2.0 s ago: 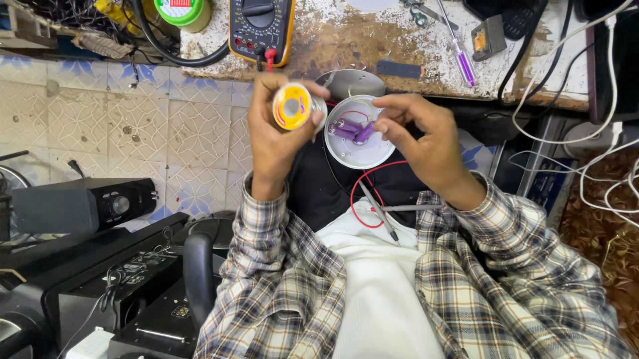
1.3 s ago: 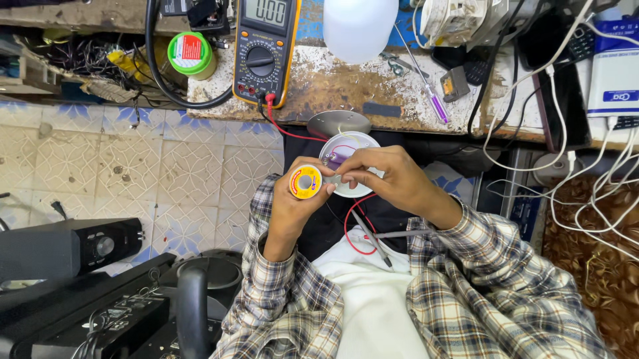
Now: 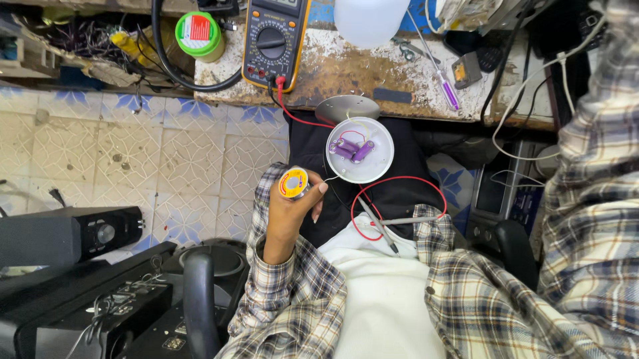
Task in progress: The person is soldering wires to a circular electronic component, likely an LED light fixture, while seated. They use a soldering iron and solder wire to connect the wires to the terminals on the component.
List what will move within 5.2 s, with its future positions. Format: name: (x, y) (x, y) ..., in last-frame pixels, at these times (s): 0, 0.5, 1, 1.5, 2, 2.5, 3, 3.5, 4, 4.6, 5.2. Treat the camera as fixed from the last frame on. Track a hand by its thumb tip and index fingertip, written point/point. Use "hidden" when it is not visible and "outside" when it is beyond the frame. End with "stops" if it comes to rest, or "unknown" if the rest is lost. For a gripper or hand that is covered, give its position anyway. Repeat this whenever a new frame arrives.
solder wire spool with yellow label: (294, 183) (301, 174) (310, 168) (315, 166) (317, 166) (317, 166) (318, 166) (319, 165) (320, 164) (319, 164) (352, 174)
soldering iron with black taped handle: hidden hidden (426, 151) (416, 150) (408, 152) (406, 155) (405, 155) (409, 154) (409, 154) (417, 150) (449, 142)
left hand: (327, 188)/(323, 185) (329, 168)/(322, 174) (333, 156)/(326, 162) (333, 153)/(328, 159) (334, 153)/(325, 159) (332, 154)/(327, 157) (332, 154)/(327, 157) (332, 154)/(327, 156) (334, 152)/(328, 156) (332, 152)/(327, 155) (363, 159)/(356, 163)

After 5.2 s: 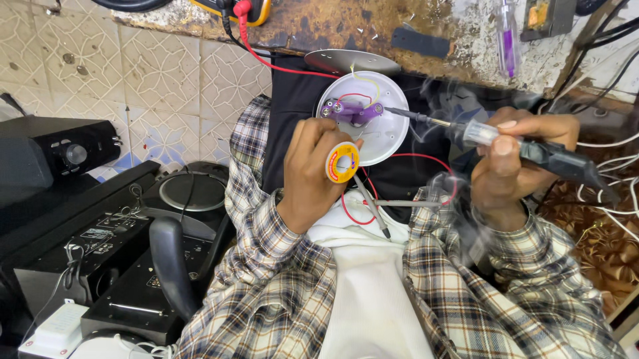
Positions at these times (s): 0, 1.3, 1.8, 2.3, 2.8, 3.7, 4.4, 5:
solder wire spool with yellow label: (341, 163) (368, 143) (367, 142) (367, 141) (367, 141) (367, 139) (360, 144) (371, 202)
soldering iron with black taped handle: (489, 137) (463, 150) (452, 151) (448, 150) (446, 151) (451, 149) (457, 152) (462, 169)
left hand: (359, 143)/(348, 146) (352, 153)/(359, 138) (369, 134)/(362, 130) (369, 135)/(359, 131) (364, 139)/(360, 130) (360, 140)/(360, 127) (351, 151)/(362, 129) (415, 207)/(404, 205)
right hand: (505, 138)/(514, 126) (460, 152)/(475, 142) (442, 144)/(452, 144) (437, 142)/(447, 142) (435, 145)/(446, 145) (439, 143)/(450, 140) (449, 153)/(466, 145) (444, 205)/(451, 198)

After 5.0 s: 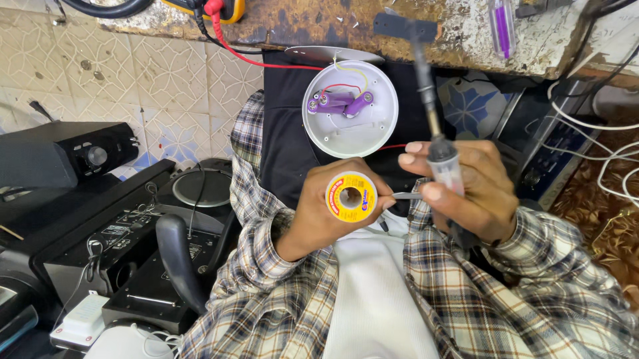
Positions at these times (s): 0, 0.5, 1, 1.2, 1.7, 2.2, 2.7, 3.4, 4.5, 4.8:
solder wire spool with yellow label: (350, 196) (341, 190) (353, 181) (330, 178) (302, 174) (293, 158) (315, 155) (321, 152) stops
soldering iron with black taped handle: (443, 160) (433, 178) (455, 163) (448, 162) (475, 143) (477, 156) (441, 142) (429, 141) (424, 143) (422, 145)
left hand: (396, 201)/(384, 199) (385, 201)/(378, 185) (387, 203)/(383, 171) (372, 200)/(362, 183) (343, 172)/(336, 169) (321, 142)/(313, 148) (332, 145)/(324, 148) (344, 146)/(328, 146) (346, 149)/(328, 145) (348, 150)/(330, 144)
right hand: (427, 197)/(430, 190) (399, 207)/(413, 211) (425, 186)/(434, 188) (424, 185)/(432, 189) (448, 181)/(472, 171) (475, 168)/(488, 157) (429, 138)/(440, 130) (411, 135)/(423, 128) (408, 141)/(417, 131) (406, 141)/(413, 134)

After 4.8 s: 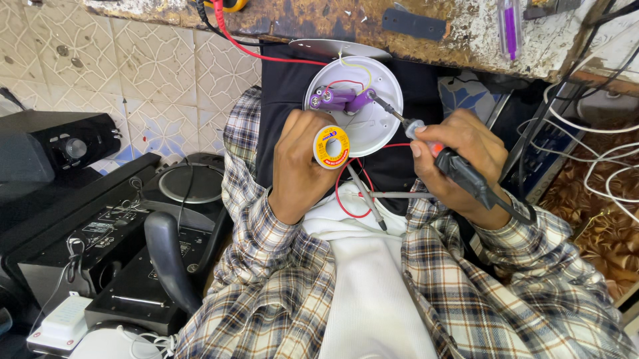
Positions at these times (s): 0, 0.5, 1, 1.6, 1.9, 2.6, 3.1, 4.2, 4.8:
left hand: (357, 148)/(336, 142) (357, 145)/(335, 141) (356, 140)/(335, 140) (351, 137)/(337, 138) (349, 138)/(337, 138) (350, 135)/(337, 138) (346, 142)/(344, 125) (346, 140)/(344, 126) (348, 137)/(343, 128)

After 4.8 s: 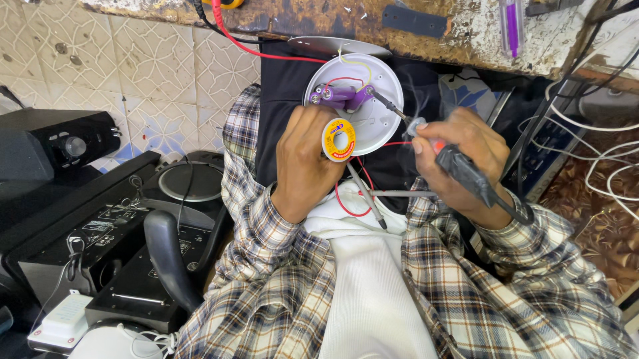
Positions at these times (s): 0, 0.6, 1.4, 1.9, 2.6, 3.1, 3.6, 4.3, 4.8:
right hand: (416, 135)/(416, 129) (417, 134)/(419, 129) (426, 129)/(428, 123) (424, 130)/(425, 123) (417, 134)/(420, 127) (418, 134)/(418, 127) (420, 134)/(420, 127) (429, 133)/(438, 123) (421, 135)/(430, 128)

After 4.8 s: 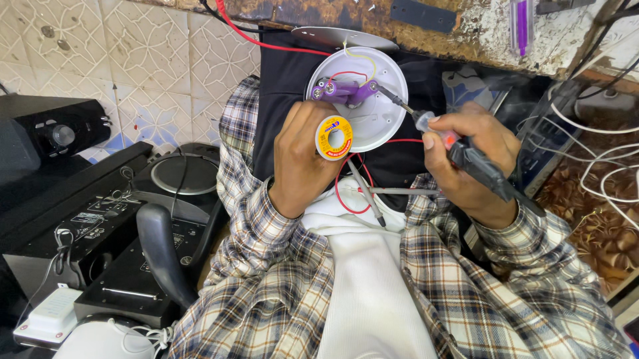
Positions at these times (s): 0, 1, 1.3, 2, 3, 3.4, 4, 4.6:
soldering iron with black taped handle: (442, 134) (442, 135) (441, 137) (448, 134) (461, 122) (456, 119) (455, 119) (453, 126)
left hand: (350, 129)/(339, 129) (349, 128)/(339, 127) (347, 130)/(339, 127) (343, 129)/(343, 126) (339, 130)/(342, 127) stops
right hand: (429, 132)/(437, 125) (426, 133)/(435, 126) (427, 136)/(434, 127) (438, 134)/(447, 124) (465, 118)/(473, 116) (458, 113)/(471, 110) (456, 113)/(468, 110) (454, 121)/(460, 119)

